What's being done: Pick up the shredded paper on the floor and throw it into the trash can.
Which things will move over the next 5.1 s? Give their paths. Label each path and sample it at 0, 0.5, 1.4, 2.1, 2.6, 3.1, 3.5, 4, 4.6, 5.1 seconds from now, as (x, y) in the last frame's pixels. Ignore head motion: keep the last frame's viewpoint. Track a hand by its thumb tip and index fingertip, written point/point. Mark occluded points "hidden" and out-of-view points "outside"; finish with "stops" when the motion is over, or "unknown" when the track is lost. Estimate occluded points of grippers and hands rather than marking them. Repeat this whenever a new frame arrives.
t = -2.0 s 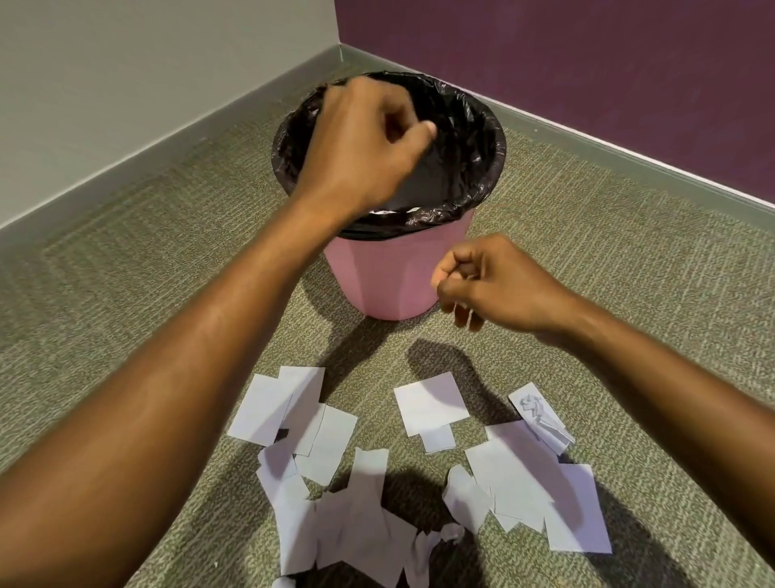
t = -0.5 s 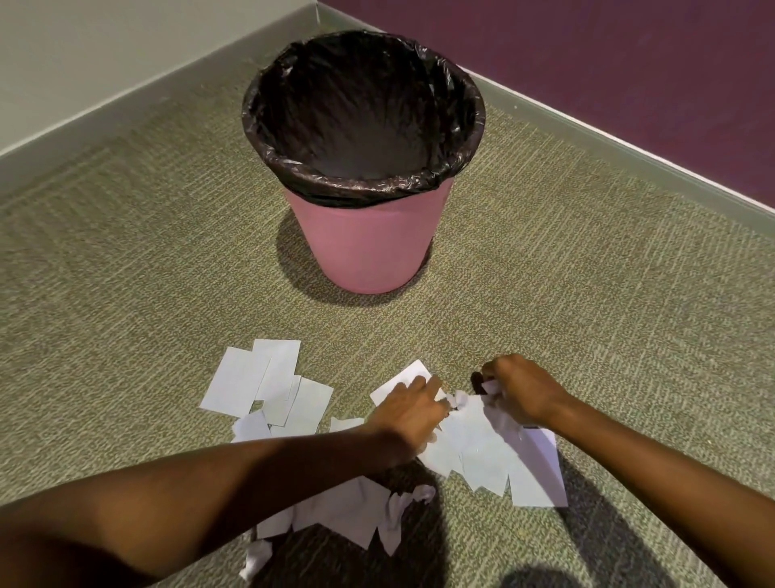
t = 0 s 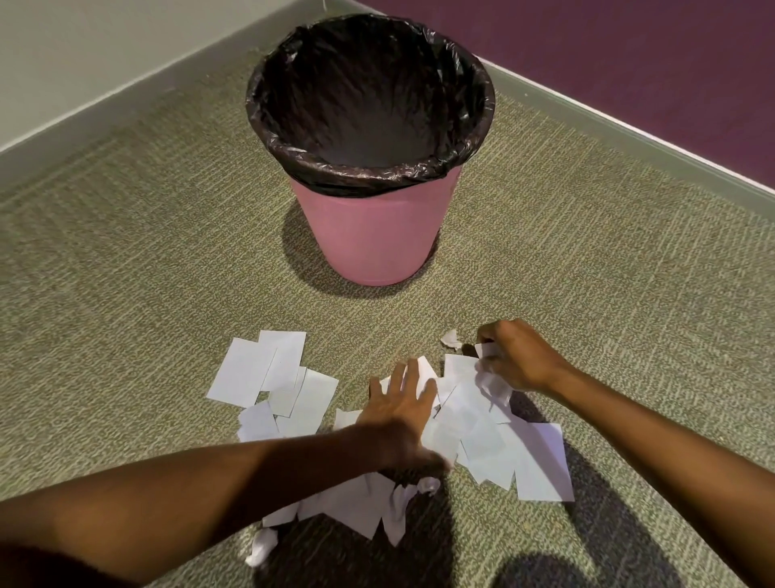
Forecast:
bunch of white paper squares: (418, 382) (417, 408) (302, 276) (334, 133) hidden hidden hidden hidden hidden hidden
bunch of flat and creased paper sheets: (476, 388) (460, 377) (419, 239) (375, 152) hidden hidden hidden hidden hidden hidden
bunch of twisted paper scraps: (403, 506) (403, 506) (403, 506) (403, 506) (403, 506) (429, 485) (413, 521) (415, 486) (420, 420) (414, 426)
bunch of torn paper pieces: (484, 451) (484, 451) (484, 451) (484, 451) (484, 451) (466, 444) (478, 454) (475, 445) (481, 440) (480, 438)
left hand: (438, 458)/(428, 375) (413, 409)/(421, 393) (311, 252)/(301, 241) (336, 95)/(314, 44) (403, 400)/(357, 388) (384, 553)/(418, 490) (389, 529)/(412, 511) (408, 477)/(411, 479) (408, 418)/(410, 418) (396, 443)/(425, 416)
right hand: (482, 364)/(496, 363) (483, 348)/(479, 356) (447, 203)/(453, 194) (417, 80)/(419, 61) (417, 330)/(411, 331) (490, 467)/(422, 404) (458, 443)/(432, 425) (464, 408)/(443, 397) (506, 454)/(468, 413) (492, 449)/(475, 435)

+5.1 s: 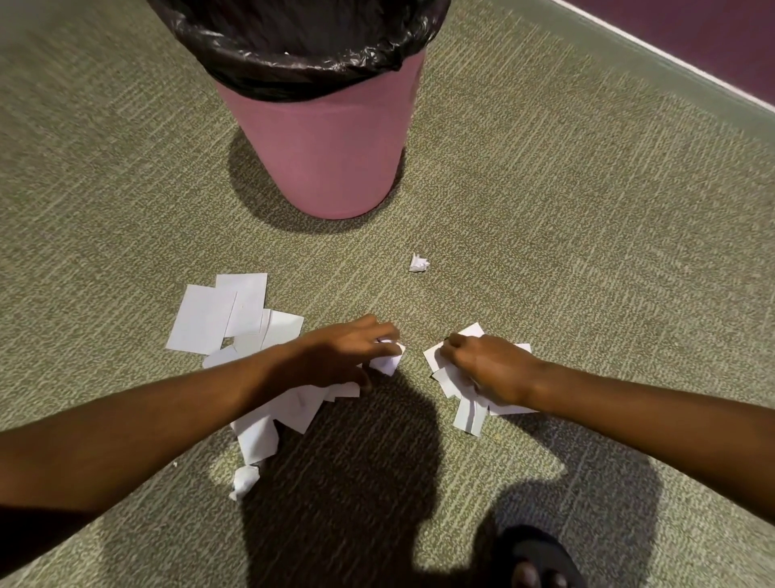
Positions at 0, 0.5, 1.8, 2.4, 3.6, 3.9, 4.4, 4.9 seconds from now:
bunch of twisted paper scraps: (386, 358) (387, 362) outside hidden hidden hidden hidden hidden
bunch of torn paper pieces: (453, 364) (448, 353) (323, 43) hidden hidden hidden hidden hidden
stack of white paper sheets: (220, 313) (220, 313) (220, 313) (220, 313) (216, 302) (215, 299) (69, 94) outside
stack of white paper squares: (305, 404) (305, 404) (305, 404) (305, 404) (301, 386) (319, 338) (282, 272) (266, 215)
left hand: (371, 376)/(398, 347) (383, 365)/(381, 361) (260, 38)/outside (190, 105)/(122, 112) (242, 300)/(254, 278) (234, 265)/(240, 264) (111, 59)/(136, 63) outside
right hand: (464, 373)/(448, 362) (460, 340)/(455, 339) outside (280, 326)/(316, 313) (318, 393)/(299, 337) (317, 332)/(309, 294) (289, 264)/(285, 239) (273, 192)/(263, 176)

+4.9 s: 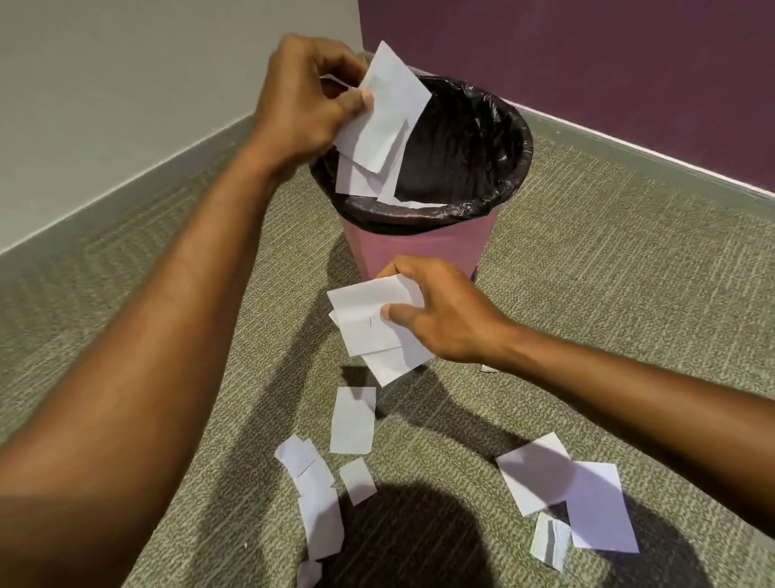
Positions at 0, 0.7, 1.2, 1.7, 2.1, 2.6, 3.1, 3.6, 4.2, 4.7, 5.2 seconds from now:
stack of white paper squares: (379, 325) (427, 205) (446, 165) (424, 201) hidden hidden hidden hidden hidden hidden hidden
rectangular white paper slip: (354, 419) (354, 419) (354, 419) (368, 423) (377, 424) (355, 440) (419, 232) (422, 153) hidden hidden hidden
tiny crumpled paper scrap: (488, 367) (488, 367) (488, 367) (488, 367) (464, 345) (426, 311) hidden hidden hidden hidden hidden
bunch of small paper slips: (303, 462) (303, 462) (303, 462) (303, 462) (303, 462) (303, 462) (303, 462) (303, 462) (316, 471) (308, 475) (308, 464)
left hand: (370, 98)/(370, 85) (378, 116)/(367, 101) (364, 254)/(337, 268) (373, 449)/(383, 379) (369, 431)/(381, 393) (391, 431)/(379, 414) (451, 243)/(442, 232) (463, 99)/(428, 66) (334, 530)/(336, 427) (316, 522)/(328, 466) (293, 490)/(333, 455)
right hand: (382, 304)/(378, 293) (449, 183)/(456, 154) (472, 137)/(492, 111) (440, 300)/(438, 302) (506, 393)/(477, 367) (422, 308)/(412, 303) (479, 166)/(450, 147) (436, 277)/(423, 289) (398, 472)/(390, 470) (362, 488)/(361, 487) unknown

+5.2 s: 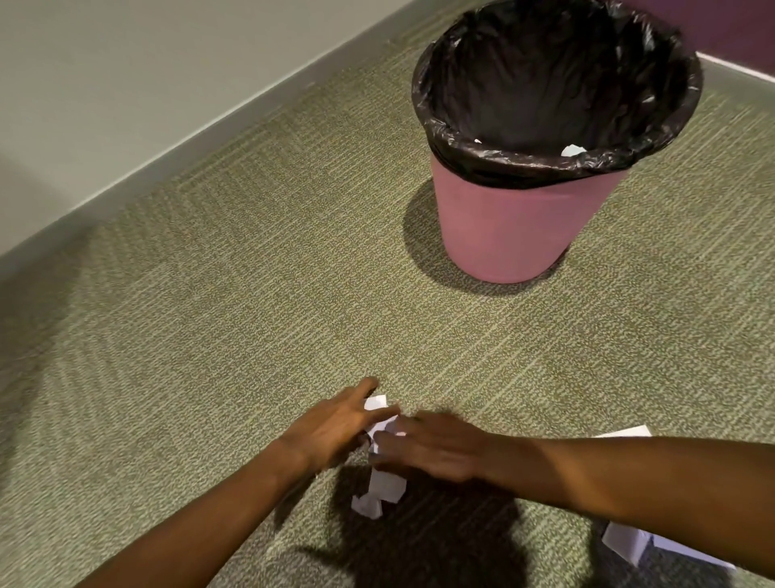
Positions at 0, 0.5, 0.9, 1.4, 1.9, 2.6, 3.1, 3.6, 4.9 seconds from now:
bunch of small paper slips: (379, 415) (382, 422) (405, 410) (482, 275) (582, 88) hidden hidden hidden hidden
bunch of torn paper strips: (398, 453) (396, 446) (438, 426) (573, 153) (647, 60) hidden hidden hidden hidden
small crumpled paper ball: (367, 506) (367, 506) (367, 506) (367, 506) (367, 506) (367, 506) (416, 489) (459, 475) (648, 456)
square white paper sheet: (627, 432) (627, 432) (627, 432) (627, 432) (627, 432) (627, 432) (627, 432) (627, 432) (662, 487)
pale lilac paper sheet: (688, 550) (688, 550) (688, 550) (688, 550) (688, 550) (688, 550) (688, 550) (688, 550) (693, 515)
left hand: (362, 435)/(402, 410) (374, 429)/(380, 421) (402, 400)/(402, 403) (467, 280)/(464, 266) (549, 85)/(539, 55) (462, 408)/(432, 386) unknown

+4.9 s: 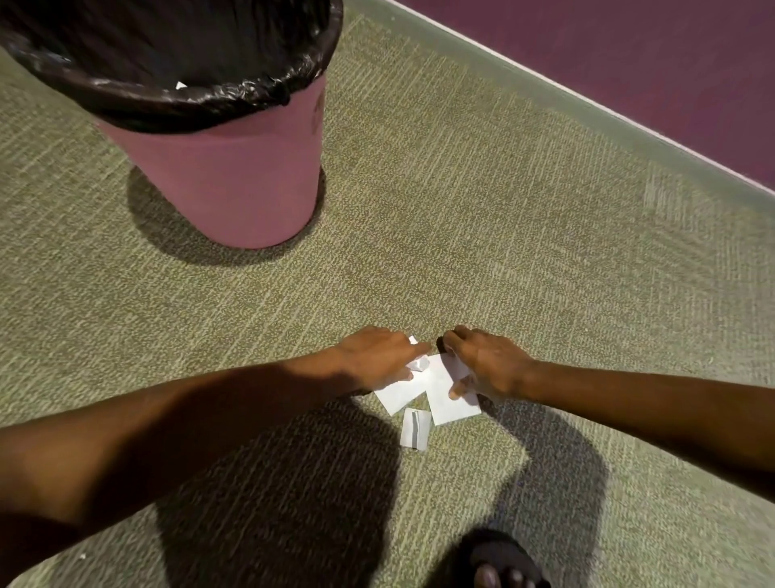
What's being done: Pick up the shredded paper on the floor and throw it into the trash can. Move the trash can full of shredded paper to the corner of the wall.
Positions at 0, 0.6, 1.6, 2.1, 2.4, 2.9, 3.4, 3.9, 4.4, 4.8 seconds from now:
pink trash can with black liner: (200, 112) (200, 112) (200, 112) (200, 112) (200, 112) (200, 112) (200, 112) (194, 67) (198, 69) outside
square white paper sheet: (401, 389) (400, 395) (398, 374) (311, 140) outside (113, 26) hidden hidden hidden hidden
pale lilac paper sheet: (452, 390) (445, 393) (439, 434) (358, 284) (222, 38) outside (263, 73) hidden hidden hidden
small folded paper scrap: (415, 429) (415, 429) (428, 431) (328, 282) outside outside hidden hidden hidden hidden
left hand: (413, 372)/(431, 343) (416, 385)/(425, 352) (405, 368)/(398, 354) (350, 125)/(314, 124) outside outside outside outside outside outside
right hand: (451, 396)/(444, 347) (423, 393)/(446, 356) (433, 414)/(430, 408) (320, 261)/(349, 267) outside/(221, 12) outside outside outside/(332, 7) (336, 0)/(342, 32) outside

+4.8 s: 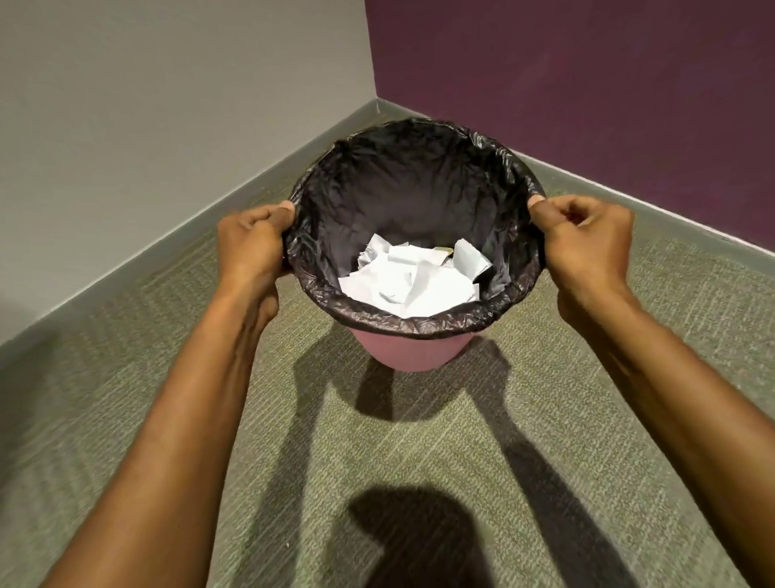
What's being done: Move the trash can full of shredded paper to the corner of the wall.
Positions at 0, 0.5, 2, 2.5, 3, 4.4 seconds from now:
pink trash can with black liner: (414, 242) outside hidden hidden outside (380, 82)
left hand: (291, 212)/(303, 211) outside unknown
right hand: (535, 197)/(529, 224) outside unknown

